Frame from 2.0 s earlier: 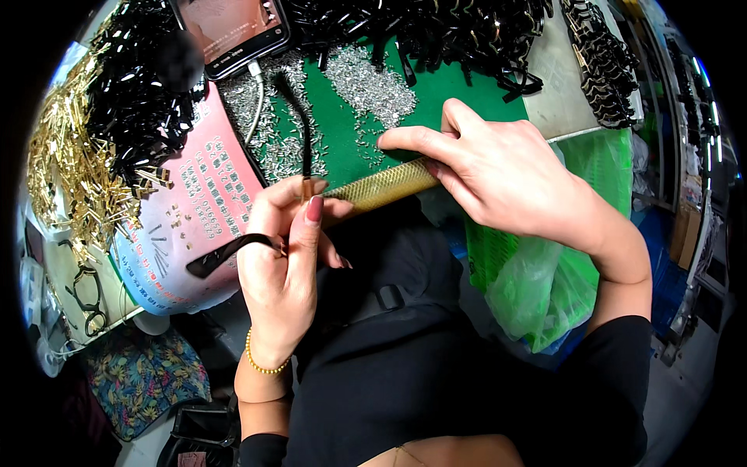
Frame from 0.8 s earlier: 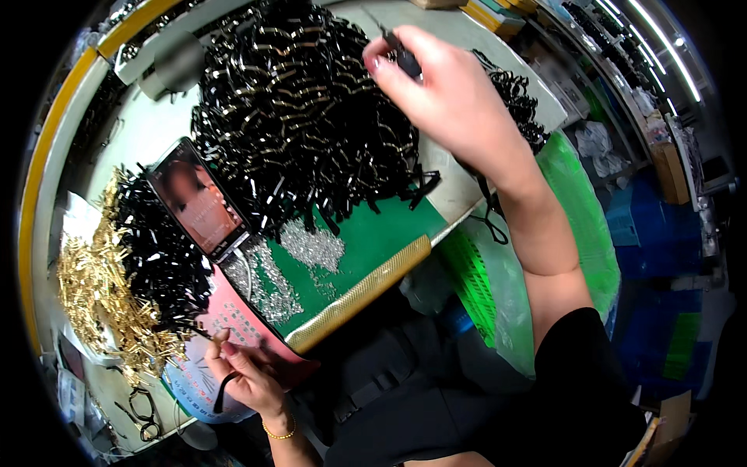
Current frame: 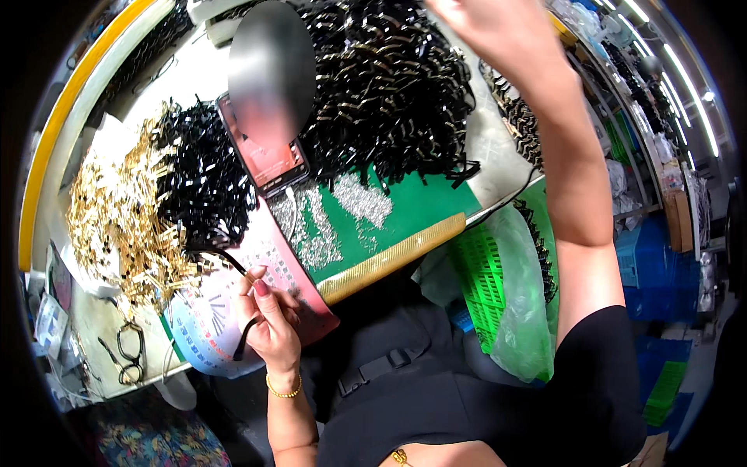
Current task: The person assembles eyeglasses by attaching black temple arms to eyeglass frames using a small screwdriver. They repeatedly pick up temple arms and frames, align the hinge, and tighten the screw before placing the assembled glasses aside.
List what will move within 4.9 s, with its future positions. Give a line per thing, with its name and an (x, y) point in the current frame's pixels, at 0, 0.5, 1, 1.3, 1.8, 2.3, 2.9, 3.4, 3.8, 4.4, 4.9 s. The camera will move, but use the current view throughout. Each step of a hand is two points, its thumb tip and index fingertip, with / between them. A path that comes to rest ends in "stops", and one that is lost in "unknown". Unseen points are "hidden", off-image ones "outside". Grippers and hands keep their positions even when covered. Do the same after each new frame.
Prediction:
small black electric screwdriver: (401, 225) (355, 318) (396, 234) (389, 225) (388, 234) (351, 273) (350, 272) (347, 265) (344, 265) (343, 261) (377, 238)
black eyeglass frame: hidden (289, 298) (287, 284) (261, 262) (289, 296) (317, 342) (324, 341) (326, 343) (328, 342) (330, 339) (278, 284)
black temple arm with gold hinge: (228, 258) (239, 258) (284, 272) (306, 234) (175, 247) (238, 257) (246, 269) (281, 253) (260, 241) (270, 235) (221, 199)
black temple arm with gold hinge: (244, 335) (263, 349) (297, 337) (318, 329) (189, 265) (234, 272) (245, 280) (248, 268) (251, 258) (260, 256) (204, 228)
left hand: (255, 288)/(255, 270) (258, 286)/(255, 266) (299, 284)/(306, 279) (313, 268)/(317, 253) (229, 255)/(227, 243) (274, 279)/(276, 270) (278, 284)/(280, 275) (277, 275)/(279, 272) (276, 276)/(280, 269) (283, 278)/(283, 267) (229, 229)/(220, 208)
right hand: outside (348, 338)/(345, 311) (395, 252)/(357, 236) (390, 246)/(358, 231) (389, 248)/(348, 238) (367, 284)/(311, 285) (366, 282)/(314, 284) (359, 278)/(306, 278) (352, 278)/(303, 277) (340, 286)/(306, 263) (378, 259)/(342, 250)

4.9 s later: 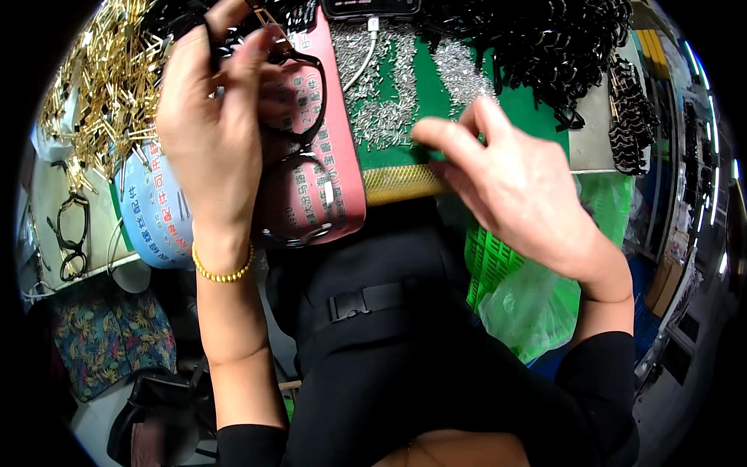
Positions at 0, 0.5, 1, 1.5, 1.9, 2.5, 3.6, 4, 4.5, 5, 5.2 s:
small black electric screwdriver: (479, 140) (468, 166) (431, 189) (547, 190) (532, 180) (516, 179) (570, 168) (545, 196) (517, 213) (507, 236) (518, 241)
black eyeglass frame: (299, 152) (297, 152) (302, 99) (302, 100) (301, 98) (304, 101) (63, 225) hidden hidden hidden hidden
black temple arm with gold hinge: (251, 7) outside outside outside outside (163, 11) hidden hidden hidden hidden hidden
black temple arm with gold hinge: (207, 33) (143, 215) (266, 300) (251, 293) (287, 241) (262, 281) hidden hidden hidden hidden hidden
curved black temple arm: hidden hidden hidden hidden hidden hidden hidden hidden (472, 210) (463, 234) (476, 234)
gold metal hinge piece: hidden hidden hidden hidden hidden hidden hidden hidden (429, 221) (413, 237) (412, 232)
left hand: (253, 41)/(249, 7) (173, 202)/(170, 178) (320, 228)/(305, 226) (307, 216)/(298, 207) (308, 219)/(301, 205) (301, 202)/(295, 193) (109, 142)/(96, 148) (109, 143)/(104, 135) (394, 231)/(412, 213) (386, 245)/(408, 226) (387, 245)/(405, 227)
right hand: (460, 166)/(424, 133) (456, 183)/(407, 152) (429, 212)/(349, 179) (415, 209)/(344, 185) (412, 207)/(345, 186) (385, 190)/(362, 163) (534, 154)/(533, 142) (502, 197)/(500, 183) (468, 225)/(454, 204) (461, 256)/(449, 232) (471, 253)/(464, 231)

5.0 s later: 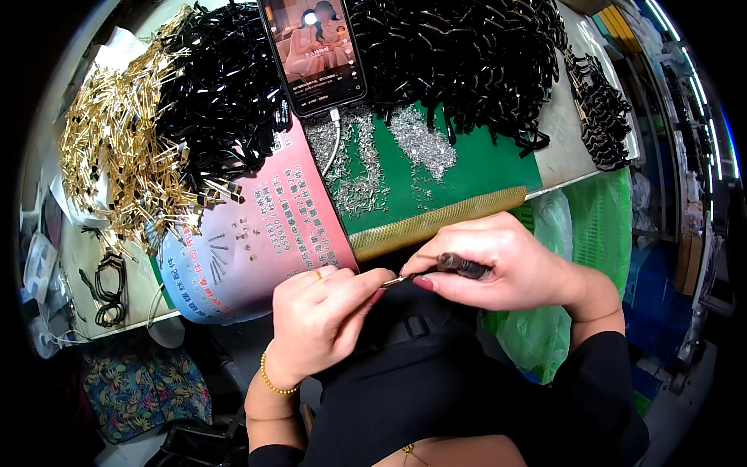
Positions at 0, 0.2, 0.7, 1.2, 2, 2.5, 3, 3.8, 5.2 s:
small black electric screwdriver: (463, 266) (474, 269) (468, 285) (451, 285) (467, 210) (479, 184) (481, 213) (481, 271) (463, 217)
curved black temple arm: (425, 272) (437, 270) (436, 290) (424, 288) (337, 224) (343, 155) (389, 152) (387, 165) hidden
gold metal hinge piece: (393, 281) (391, 277) (405, 298) (397, 297) (371, 248) (355, 215) (392, 205) (370, 215) hidden
left hand: (373, 291)/(386, 274) (374, 291)/(384, 275) (382, 308)/(394, 290) (376, 309)/(385, 294) (329, 264)/(337, 252) (363, 221)/(368, 216) (394, 215)/(399, 210) (370, 232)/(368, 208) (217, 249)/(209, 223)
right hand: (426, 290)/(414, 272) (435, 286)/(425, 270) (447, 293)/(433, 283) (436, 300)/(437, 286) (449, 229)/(443, 175) (471, 209)/(448, 182) (471, 210)/(439, 187) (428, 238)/(398, 209) (424, 242)/(409, 228)

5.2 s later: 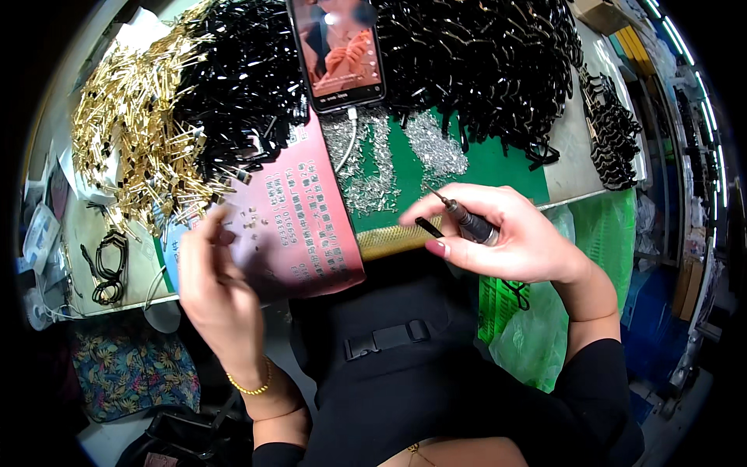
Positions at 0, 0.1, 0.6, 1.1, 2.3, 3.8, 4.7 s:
small black electric screwdriver: (472, 223) (466, 244) (442, 271) (486, 205) (474, 199) (419, 229) (438, 224)
curved black temple arm: hidden (369, 335) (380, 339) (340, 320) (308, 295) (394, 283) (228, 318)
curved black temple arm: (430, 228) (412, 247) (416, 271) (342, 200) (346, 164) (388, 177) (152, 258)
gold metal hinge piece: hidden (377, 255) (388, 275) (347, 247) (345, 224) (370, 219) (205, 248)
left hand: (225, 235)/(220, 208) (349, 263)/(349, 257) (359, 290)/(376, 264) (351, 255)/(353, 248) (344, 233)/(354, 223) (359, 233)/(364, 207) (226, 244)/(211, 213)
right hand: (432, 244)/(418, 230) (434, 262)/(413, 245) (432, 286)/(419, 268) (470, 230)/(446, 202) (467, 226)/(434, 201) (419, 253)/(409, 199) (398, 232)/(397, 219)

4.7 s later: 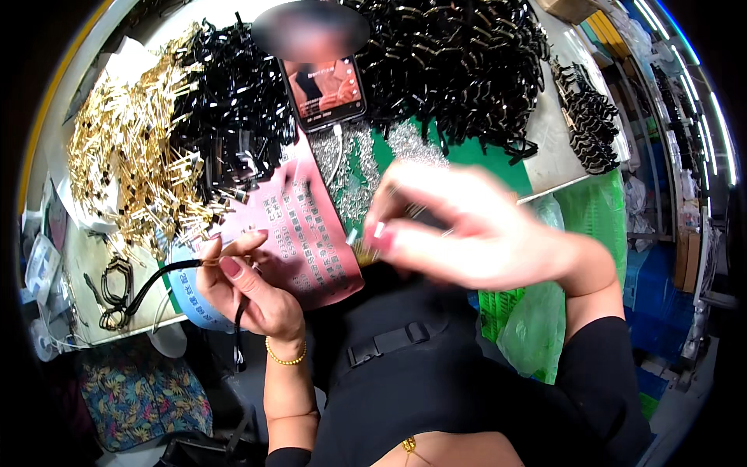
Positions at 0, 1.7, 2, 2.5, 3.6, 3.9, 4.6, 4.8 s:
small black electric screwdriver: (430, 219) (400, 226) (395, 222) (386, 228) (447, 212) (445, 214) (497, 221) (493, 222)
black eyeglass frame: hidden (346, 296) (347, 298) (349, 298) (309, 225) (309, 225) (305, 199) (305, 199)
curved black temple arm: (238, 327) (289, 240) (291, 237) (293, 230) (185, 275) (206, 293) (264, 334) (262, 334)
curved black temple arm: (160, 274) (266, 209) (266, 200) (267, 183) (196, 123) (196, 123) (186, 113) (178, 117)
gold metal hinge piece: hidden hidden hidden hidden (242, 262) (260, 269) (308, 286) (307, 288)
gold metal hinge piece: (212, 262) (317, 220) (316, 218) (312, 214) (265, 148) (265, 148) (263, 124) (260, 125)
left hand: (233, 256)/(216, 228) (309, 237)/(316, 223) (307, 246)/(316, 224) (314, 228)/(317, 223) (221, 262)/(214, 246) (288, 305)/(283, 306) (319, 281)/(306, 279) (314, 278)/(305, 276)
right hand: (394, 229)/(392, 219) (412, 245)/(349, 232) (405, 241)/(343, 228) (394, 236)/(341, 225) (441, 231)/(398, 213) (450, 231)/(395, 209) (401, 260)/(339, 252) (401, 262)/(340, 254)

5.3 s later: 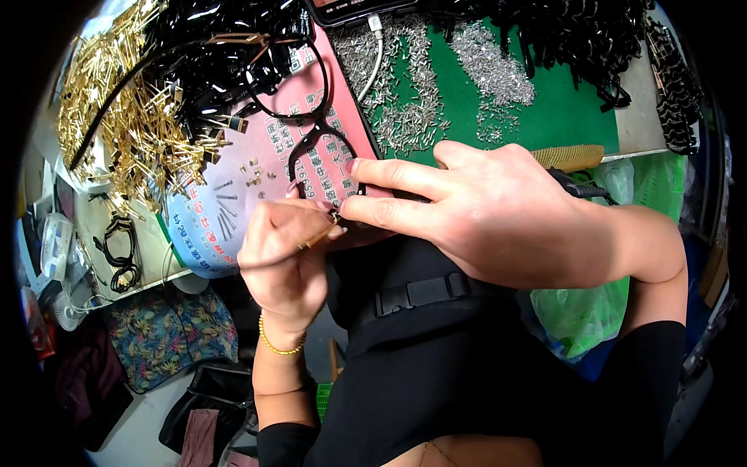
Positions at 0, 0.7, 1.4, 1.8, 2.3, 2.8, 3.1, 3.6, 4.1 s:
small black electric screwdriver: (570, 184) (560, 169) (521, 33) (524, 26) (638, 161) (597, 174) (588, 189) (569, 193) (568, 141)
black eyeglass frame: (319, 121) (313, 125) (280, 190) (113, 287) (112, 260) hidden hidden hidden hidden
curved black temple arm: (268, 262) (283, 311) (182, 320) hidden hidden hidden hidden hidden hidden
curved black temple arm: (126, 79) (122, 84) (118, 117) hidden hidden hidden hidden hidden hidden
curved black temple arm: hidden hidden hidden hidden (619, 56) (581, 150) (578, 170) (555, 179) (418, 94)
gold metal hinge piece: (319, 236) (328, 240) (295, 307) hidden hidden hidden hidden hidden hidden
gold metal hinge piece: (237, 39) (224, 46) (177, 121) hidden hidden hidden hidden hidden hidden
gold metal hinge piece: hidden hidden hidden hidden hidden (468, 192) (466, 206) (462, 214) (425, 176)
left hand: (333, 227)/(330, 220) (330, 228)/(315, 230) (342, 247)/(326, 251) (122, 209)/(113, 217) (151, 190)/(144, 186) (448, 223)/(460, 216) (434, 209)/(453, 206) (446, 230)/(454, 211) (428, 190)/(433, 161)
right hand: (443, 212)/(368, 202) (422, 213)/(366, 195) (527, 48)/(534, 35) (526, 34)/(525, 15) (607, 74)/(601, 58) (539, 161)/(558, 146) (532, 175)/(551, 163) (508, 192)/(530, 182) (544, 168)/(525, 133)

